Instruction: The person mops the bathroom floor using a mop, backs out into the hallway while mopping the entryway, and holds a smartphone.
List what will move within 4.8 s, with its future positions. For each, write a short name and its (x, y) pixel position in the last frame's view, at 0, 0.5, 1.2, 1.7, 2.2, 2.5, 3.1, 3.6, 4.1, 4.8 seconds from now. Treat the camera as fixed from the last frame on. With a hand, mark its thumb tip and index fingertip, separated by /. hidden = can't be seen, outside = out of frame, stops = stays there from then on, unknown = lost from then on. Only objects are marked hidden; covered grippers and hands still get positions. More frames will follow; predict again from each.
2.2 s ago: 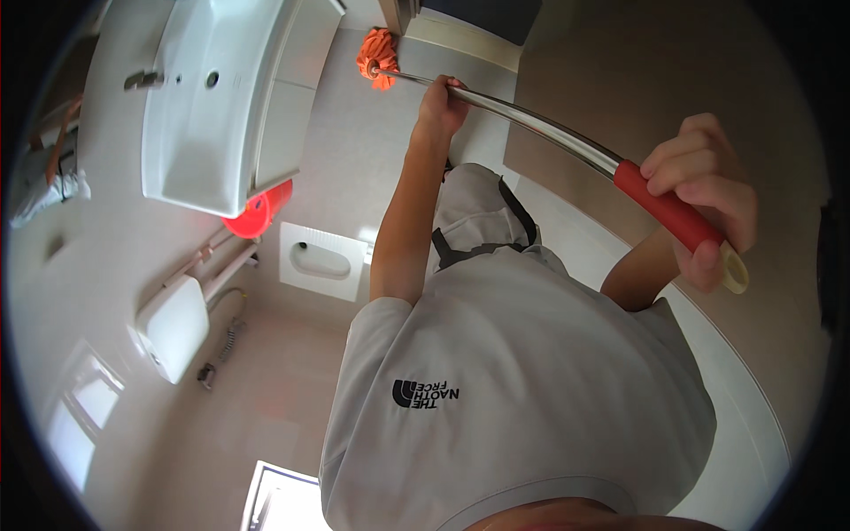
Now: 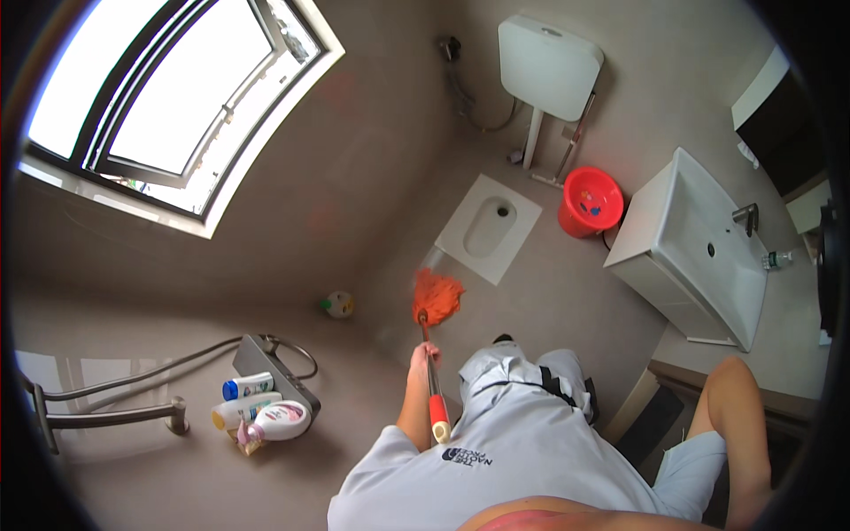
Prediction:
orange string mop with metal pole and red grip: (430, 364) (428, 349) (413, 345) (558, 334) (674, 380) (694, 423) (670, 443) (701, 470) (734, 503) outside
left hand: (430, 343)/(425, 347) (428, 329)/(425, 332) (424, 321)/(419, 324) (514, 312)/(510, 314) (639, 357)/(638, 358) (658, 400)/(660, 400) (633, 426)/(629, 423) (692, 387)/(687, 388) (750, 397)/(747, 394) (687, 519)/(685, 513)

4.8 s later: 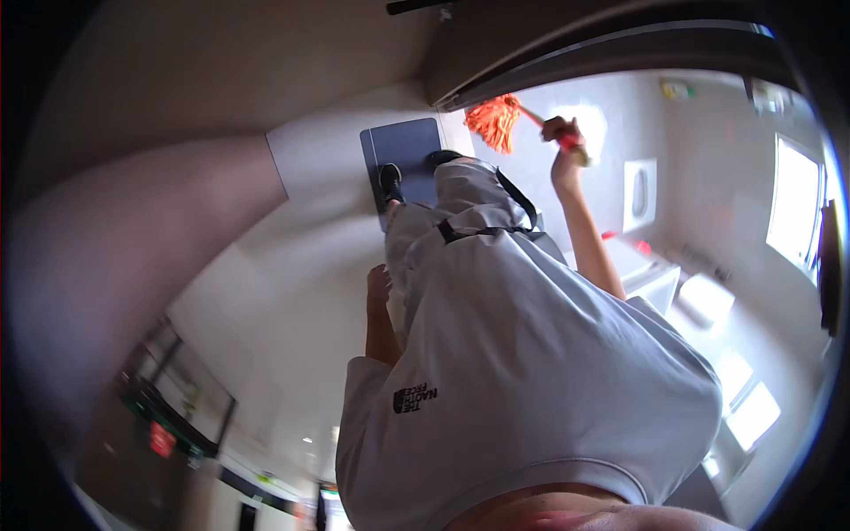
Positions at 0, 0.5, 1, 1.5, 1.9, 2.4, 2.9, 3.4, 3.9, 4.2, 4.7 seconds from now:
orange string mop with metal pole and red grip: (534, 117) (612, 64) (559, 212) (587, 201) (584, 214) (591, 210) (611, 207) (609, 204) (612, 167) (619, 170) (636, 183)
left hand: (389, 256)/(390, 251) (417, 99)/(415, 103) (537, 190)/(536, 195) (557, 188)/(557, 187) (556, 204)/(556, 202) (565, 183)/(565, 183) (583, 185)/(584, 187) (574, 204)/(576, 202) (580, 148)/(581, 149) (592, 153)/(594, 152) (612, 175)/(614, 174)
right hand: (591, 130)/(569, 141) (642, 97)/(618, 96) (591, 252)/(572, 251) (629, 245)/(613, 237) (618, 237)/(606, 235) (622, 245)/(614, 247) (645, 238)/(633, 233) (650, 205)/(645, 209) (642, 202)/(642, 205) (643, 198)/(642, 201) (657, 198)/(658, 203)

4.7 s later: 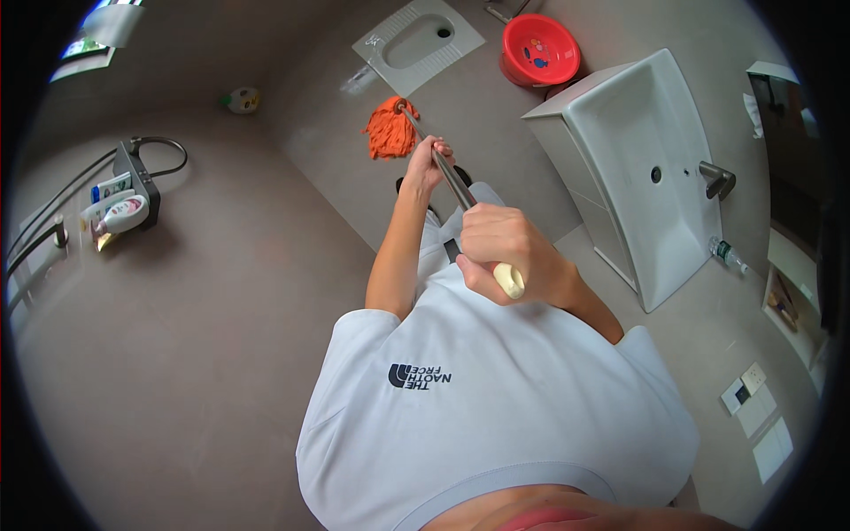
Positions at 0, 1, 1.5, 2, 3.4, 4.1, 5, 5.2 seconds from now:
orange string mop with metal pole and red grip: (436, 155) (323, 157) (285, 91) (305, 1) (213, 50) outside outside outside
left hand: (440, 137)/(434, 141) (346, 143)/(349, 145) (304, 105)/(300, 111) (340, 16)/(337, 18) (257, 93)/(254, 87) outside outside outside
right hand: (468, 255)/(492, 261) (358, 127)/(365, 136) (259, 74)/(275, 60) outside outside unknown

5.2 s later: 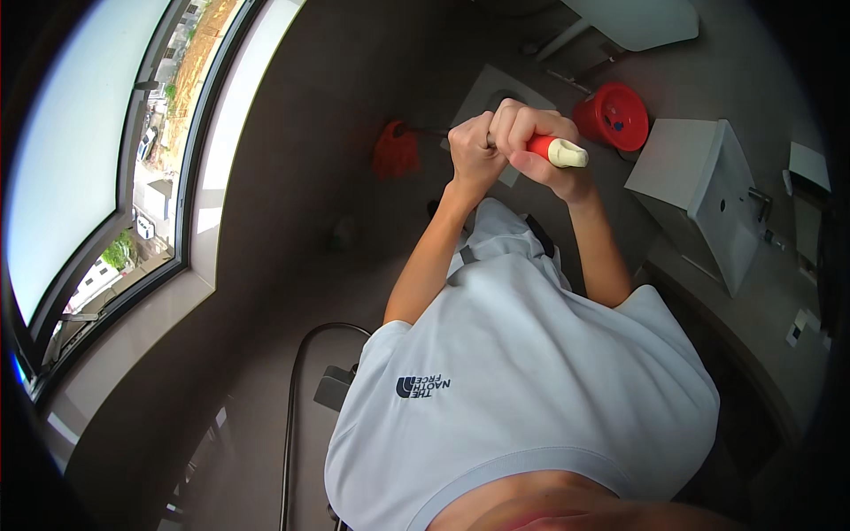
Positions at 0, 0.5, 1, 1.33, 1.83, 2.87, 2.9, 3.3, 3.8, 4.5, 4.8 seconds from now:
orange string mop with metal pole and red grip: (442, 134) (498, 108) (501, 98) (515, 98) (476, 121) (444, 231) (446, 230) (529, 153) (617, 112) (534, 185) (464, 236)
left hand: (516, 129)/(499, 135) (545, 107)/(535, 113) (561, 115)/(546, 112) (576, 111)/(564, 105) (524, 114)/(524, 113) (460, 208)/(451, 215) (459, 213)/(451, 223) (496, 146)/(484, 165) (580, 93)/(565, 91) (521, 179)/(511, 184) (456, 225)/(451, 234)
right hand: (508, 147)/(522, 150) (571, 68)/(573, 107) (600, 60)/(586, 92) (623, 59)/(614, 88) (622, 71)/(621, 99) (499, 156)/(515, 174) (500, 167)/(519, 182) (633, 128)/(649, 150) (678, 171)/(688, 190) (644, 176)/(645, 198) (522, 212)/(537, 229)

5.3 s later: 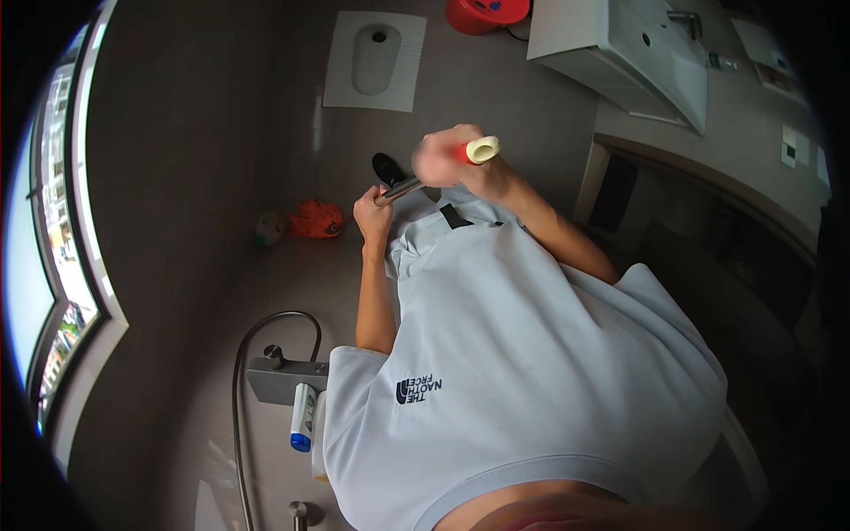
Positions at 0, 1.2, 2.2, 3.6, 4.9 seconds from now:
orange string mop with metal pole and red grip: (392, 194) (659, 161) (495, 151) (660, 303) (653, 356)
left hand: (386, 183)/(382, 196) (613, 142)/(606, 144) (461, 146)/(451, 149) (628, 285)/(628, 279) (628, 334)/(629, 328)
right hand: (430, 158)/(463, 168) (714, 220)/(715, 227) (585, 166)/(580, 167) (686, 337)/(690, 338) (694, 367)/(695, 369)

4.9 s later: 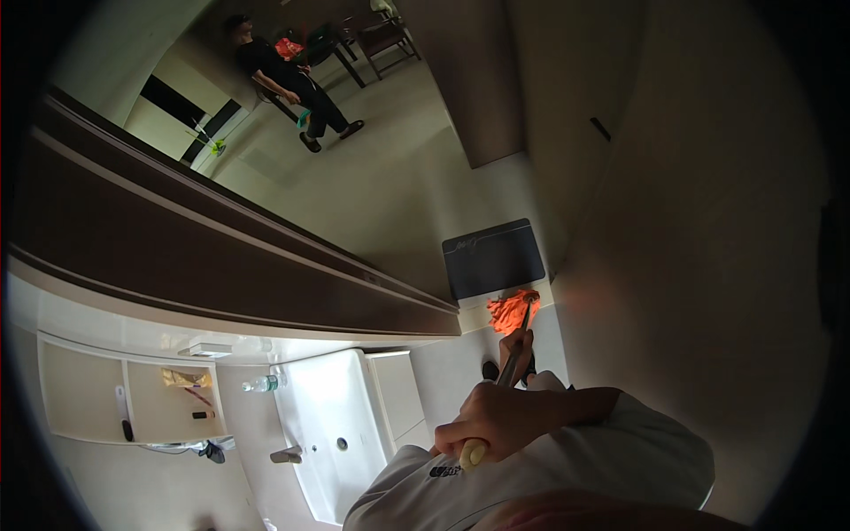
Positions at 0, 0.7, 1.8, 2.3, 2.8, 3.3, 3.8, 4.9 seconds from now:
orange string mop with metal pole and red grip: (514, 356) (410, 369) (507, 261) (472, 195) (468, 117) (483, 103) (481, 118) (463, 119)
left hand: (517, 335)/(514, 348) (438, 335)/(443, 348) (530, 265)/(529, 264) (519, 217)/(519, 213) (439, 264)/(440, 269) (415, 223)/(420, 230) (398, 190)/(397, 193) (352, 159)/(350, 156)
right hand: (459, 456)/(456, 448) (349, 466)/(340, 459) (451, 294)/(443, 280) (460, 157)/(452, 156) (470, 90)/(465, 91) (473, 73)/(470, 75) (488, 83)/(485, 82) (471, 82)/(468, 84)

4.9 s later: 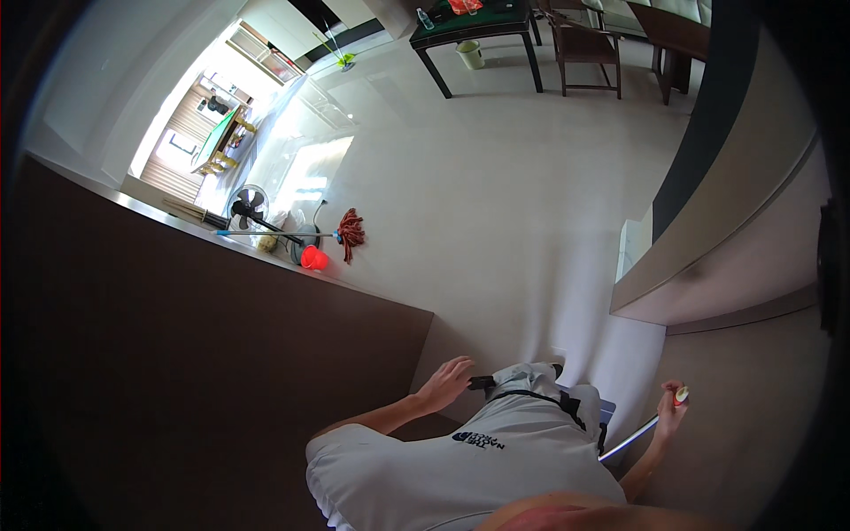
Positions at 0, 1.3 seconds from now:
black smartphone: (479, 382) (279, 270)
left hand: (472, 384)/(472, 376) (309, 283)/(312, 260)

